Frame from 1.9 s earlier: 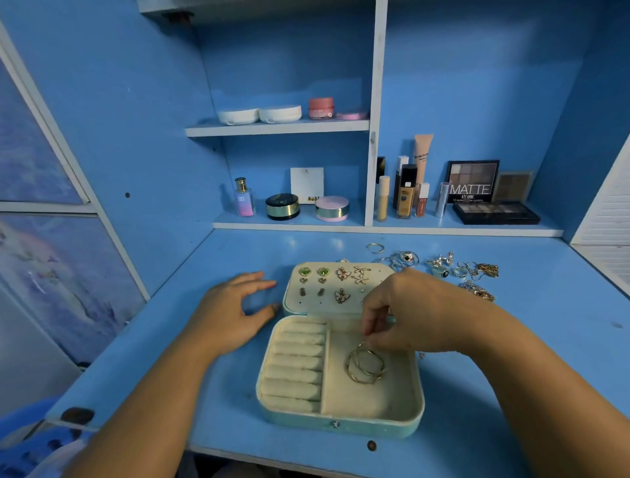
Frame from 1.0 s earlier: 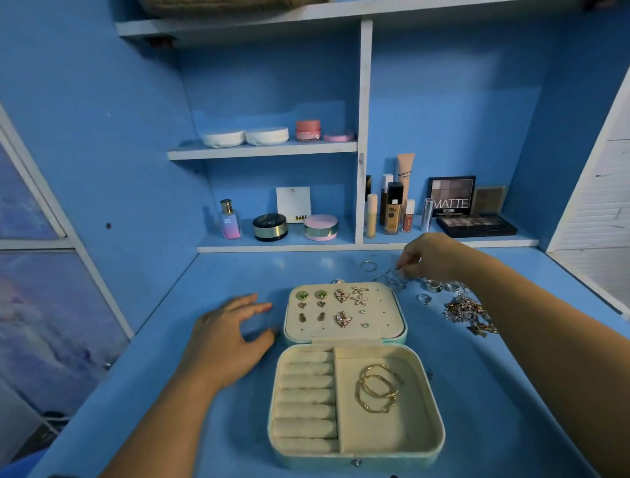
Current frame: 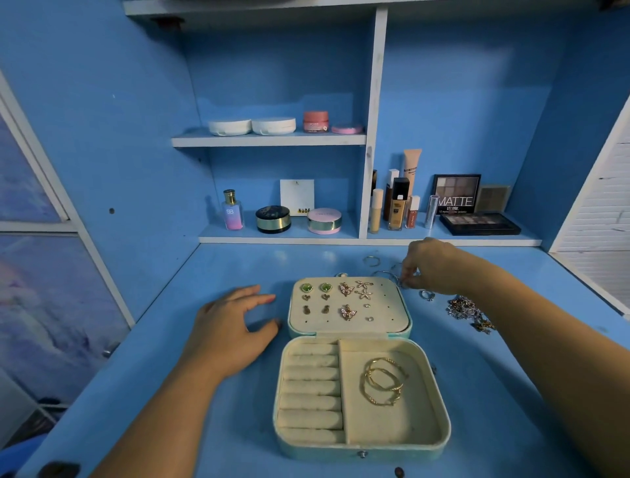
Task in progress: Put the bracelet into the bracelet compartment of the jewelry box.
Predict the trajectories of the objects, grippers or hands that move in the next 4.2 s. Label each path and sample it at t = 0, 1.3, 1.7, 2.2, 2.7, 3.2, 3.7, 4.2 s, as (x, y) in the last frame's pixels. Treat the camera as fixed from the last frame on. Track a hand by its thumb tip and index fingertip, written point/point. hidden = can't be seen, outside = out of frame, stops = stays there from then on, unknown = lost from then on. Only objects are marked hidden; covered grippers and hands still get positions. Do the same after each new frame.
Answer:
large silver bangle: (399, 273) (417, 268) (415, 263) (417, 257) (422, 252) (417, 254) (418, 253) (405, 260)
large silver bangle: (384, 277) (384, 277) (384, 277) (384, 277) (384, 277) (385, 279) (380, 268) (371, 376)
left hand: (276, 319)/(275, 294) (277, 317)/(275, 292) (273, 314)/(271, 295) (390, 260)/(391, 241) (395, 274)/(391, 267) (391, 281)/(390, 262) (391, 255)/(388, 253) (381, 351)/(386, 352)
right hand: (397, 279)/(399, 278) (418, 255)/(416, 258) (429, 248)/(429, 255) (430, 247)/(430, 252) (437, 242)/(434, 247) (432, 243)/(429, 248) (433, 242)/(431, 247) (418, 248)/(418, 252)

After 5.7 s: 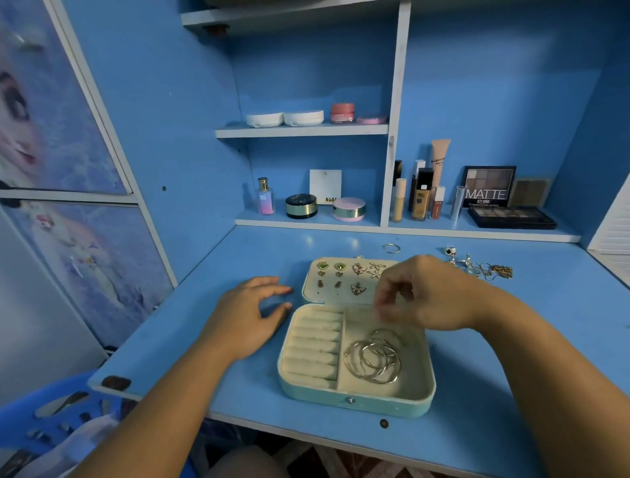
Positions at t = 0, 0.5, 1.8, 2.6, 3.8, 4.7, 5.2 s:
thin silver bangle: hidden hidden (421, 253) (425, 241) (422, 241) (385, 288) (378, 353)
small silver bangle: (391, 247) (391, 247) (391, 247) (389, 248) (359, 316) (370, 344) (370, 344)
left hand: (289, 303)/(291, 288) (290, 303)/(293, 288) (291, 299)/(293, 287) (401, 251)/(393, 241) (380, 305)/(384, 307) (290, 296)/(285, 279) (292, 299)/(286, 285)
right hand: (375, 312)/(378, 310) (416, 254)/(425, 244) (417, 244)/(419, 240) (433, 228)/(431, 226) (430, 234)/(427, 233) (377, 274)/(376, 277) (366, 346)/(360, 335)

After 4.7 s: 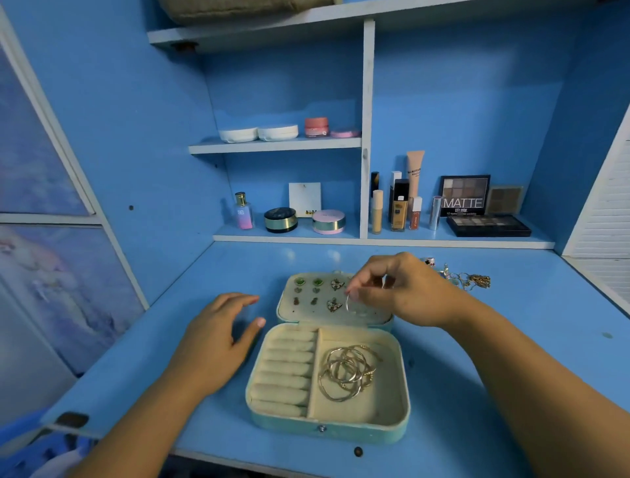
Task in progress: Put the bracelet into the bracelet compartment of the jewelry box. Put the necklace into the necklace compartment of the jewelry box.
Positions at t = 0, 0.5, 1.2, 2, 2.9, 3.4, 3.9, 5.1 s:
mint green jewelry box: (331, 357) (331, 357) (331, 357) (332, 355) (313, 347) (315, 355) (356, 345) (361, 342)
thin silver bangle: (360, 304) (355, 373) (357, 370) (357, 370) hidden hidden hidden hidden
left hand: (261, 318)/(258, 298) (265, 320)/(259, 304) (268, 318)/(260, 303) (267, 319)/(260, 303) (259, 309)/(268, 311) (259, 323)/(276, 306) (304, 318)/(311, 302) (329, 288)/(335, 266)
right hand: (348, 292)/(347, 295) (337, 368)/(332, 357) (353, 290)/(366, 269) (332, 276)/(340, 268) (368, 332)/(359, 327) (371, 369)/(365, 318) (388, 368)/(400, 301) (472, 273)/(475, 278)

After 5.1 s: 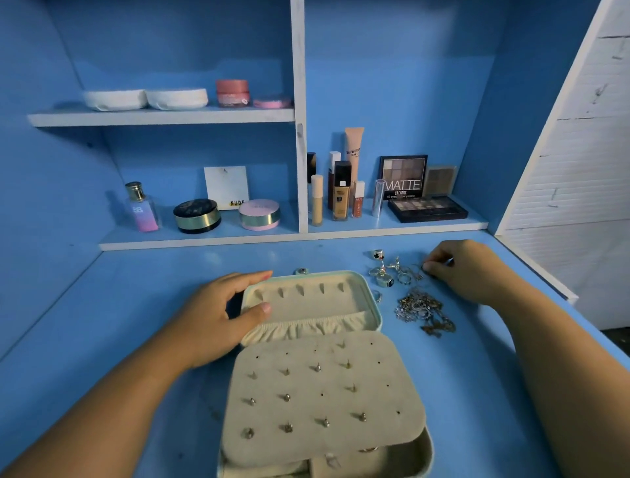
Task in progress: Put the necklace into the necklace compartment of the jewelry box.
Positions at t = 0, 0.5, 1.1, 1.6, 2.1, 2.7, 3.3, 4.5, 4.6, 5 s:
mint green jewelry box: (320, 376) (324, 367) (330, 373) (333, 393) stops
gold chain: (429, 268) (426, 233) (314, 303) (312, 296) (300, 266) (295, 297) (304, 315) (345, 299) stops
left hand: (271, 307)/(277, 276) (271, 307)/(277, 273) (292, 304)/(291, 278) (305, 306)/(308, 306) (269, 267)/(271, 262) (299, 293)/(314, 260) (306, 286)/(302, 240) (315, 286)/(331, 281) (321, 282)/(337, 279) (330, 284)/(329, 287)
right hand: (424, 263)/(428, 268) (442, 205)/(428, 205) (324, 282)/(309, 274) (321, 287)/(308, 275) (340, 265)/(328, 244) (315, 306)/(304, 275) (312, 307)/(313, 271) (362, 279)/(344, 278) (368, 279)/(348, 279) (362, 280)/(350, 285)

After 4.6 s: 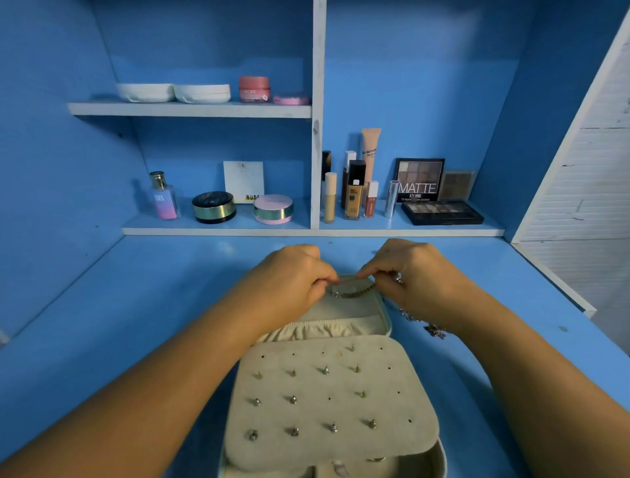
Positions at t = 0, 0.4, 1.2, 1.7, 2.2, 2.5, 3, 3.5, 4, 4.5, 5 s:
gold chain: (351, 293) (353, 293) (351, 306) (344, 298) (324, 314) (332, 312) (346, 308) (360, 304) stops
left hand: (327, 275)/(344, 273) (336, 278)/(336, 281) (326, 295)/(331, 286) (331, 283)/(330, 274) (311, 323)/(303, 321) (310, 335)/(302, 328) (306, 336)/(301, 329) (307, 332)/(304, 312) (313, 318)/(310, 266) stops
right hand: (374, 276)/(355, 274) (369, 276)/(357, 281) (364, 286)/(355, 273) (334, 310)/(322, 301) (337, 309)/(320, 298) (348, 314)/(341, 322) (348, 318)/(361, 324) (373, 274)/(368, 274) (429, 262)/(423, 260) (423, 266)/(423, 269) (429, 275)/(437, 274)

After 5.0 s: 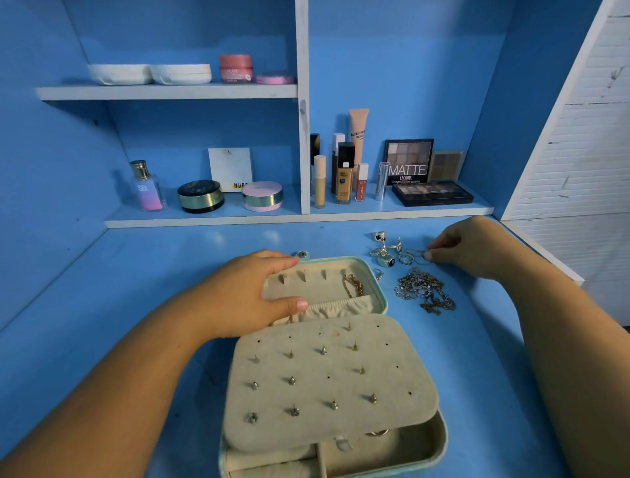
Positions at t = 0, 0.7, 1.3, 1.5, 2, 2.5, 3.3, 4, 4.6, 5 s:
thin silver necklace: (420, 256) (401, 237) (324, 256) (321, 239) (314, 241) (312, 253) (311, 262) (313, 274) (316, 279) (320, 279)
left hand: (307, 300)/(303, 248) (309, 298)/(303, 247) (336, 273)/(337, 262) (316, 253)/(316, 256) (301, 245)/(302, 247) (295, 262)/(306, 261) (284, 257)/(293, 257) (295, 272)/(310, 270) (303, 269)/(314, 269) (315, 276)/(321, 271)
right hand: (422, 254)/(430, 253) (421, 187)/(416, 196) (327, 239)/(326, 243) (339, 233)/(340, 239) (347, 238)/(339, 239) (346, 251)/(328, 243) (358, 255)/(339, 264) (346, 259)/(327, 265) (344, 262)/(331, 263) (343, 282)/(326, 272)

